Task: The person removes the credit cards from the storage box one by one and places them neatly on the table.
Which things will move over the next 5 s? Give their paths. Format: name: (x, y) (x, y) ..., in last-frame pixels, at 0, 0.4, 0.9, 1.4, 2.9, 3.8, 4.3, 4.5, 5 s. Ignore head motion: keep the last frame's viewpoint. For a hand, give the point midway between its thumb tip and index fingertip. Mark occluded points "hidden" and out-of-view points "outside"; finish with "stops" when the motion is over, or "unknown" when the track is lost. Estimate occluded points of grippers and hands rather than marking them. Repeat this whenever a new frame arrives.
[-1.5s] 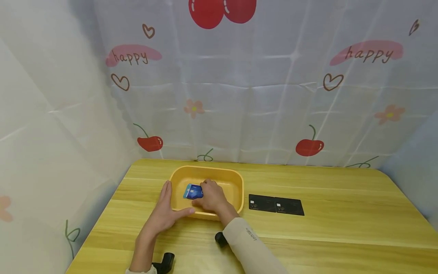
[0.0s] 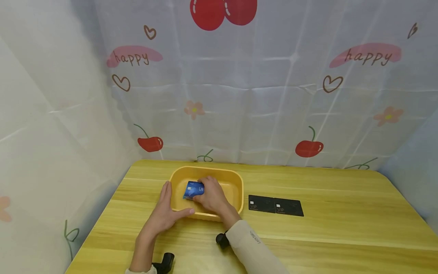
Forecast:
dark blue VIP card: (196, 189) (195, 187) (195, 185) (200, 190) (255, 192) (293, 201) (312, 209) (313, 210) (316, 211)
right hand: (197, 190) (195, 188) (194, 187) (200, 189) (254, 193) (290, 201) (308, 209) (309, 209) (314, 210)

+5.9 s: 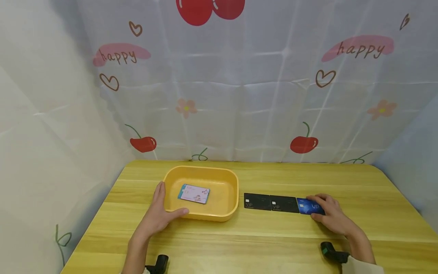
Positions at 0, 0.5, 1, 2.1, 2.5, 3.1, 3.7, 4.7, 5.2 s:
right hand: (310, 206) (309, 206) (310, 205) (286, 180) (259, 186) (218, 188) (196, 178) (190, 183) (192, 188)

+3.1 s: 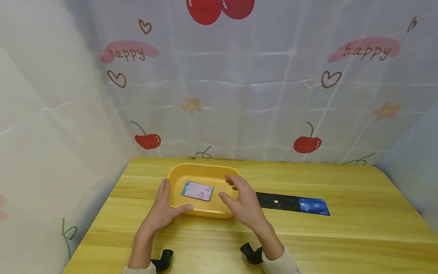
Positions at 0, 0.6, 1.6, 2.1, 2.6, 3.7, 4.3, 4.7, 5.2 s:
pale pink patterned card: (199, 191) (199, 191) (199, 191) (194, 188) (195, 189) (194, 186) (195, 182) (194, 181) (208, 193)
right hand: (223, 186) (201, 175) (195, 180) (196, 185) (197, 192) (198, 189) (197, 184) (197, 181) (210, 192)

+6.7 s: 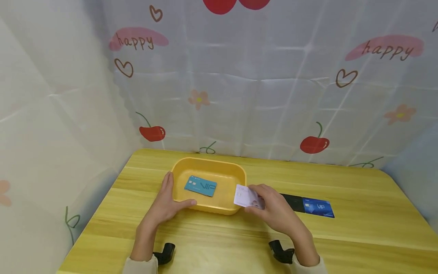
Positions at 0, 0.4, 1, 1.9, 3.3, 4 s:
pale pink patterned card: (248, 197) (256, 200) (261, 209) (261, 215) stops
right hand: (247, 199) (255, 201) (260, 212) (260, 219) (264, 215) (262, 213)

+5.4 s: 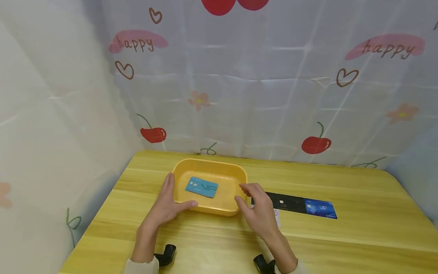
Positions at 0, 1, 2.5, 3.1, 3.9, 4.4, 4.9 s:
right hand: (238, 192) (206, 181) (199, 188) (203, 189) (202, 188) (201, 186) (200, 184)

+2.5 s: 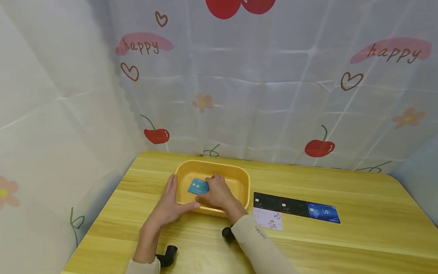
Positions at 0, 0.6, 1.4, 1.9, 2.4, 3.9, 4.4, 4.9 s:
teal VIP card: (201, 187) (201, 188) (200, 188) (201, 185) (201, 185) (221, 197) (235, 206) (250, 209)
right hand: (202, 189) (205, 190) (205, 190) (203, 187) (203, 185) (222, 198) (234, 205) (249, 209)

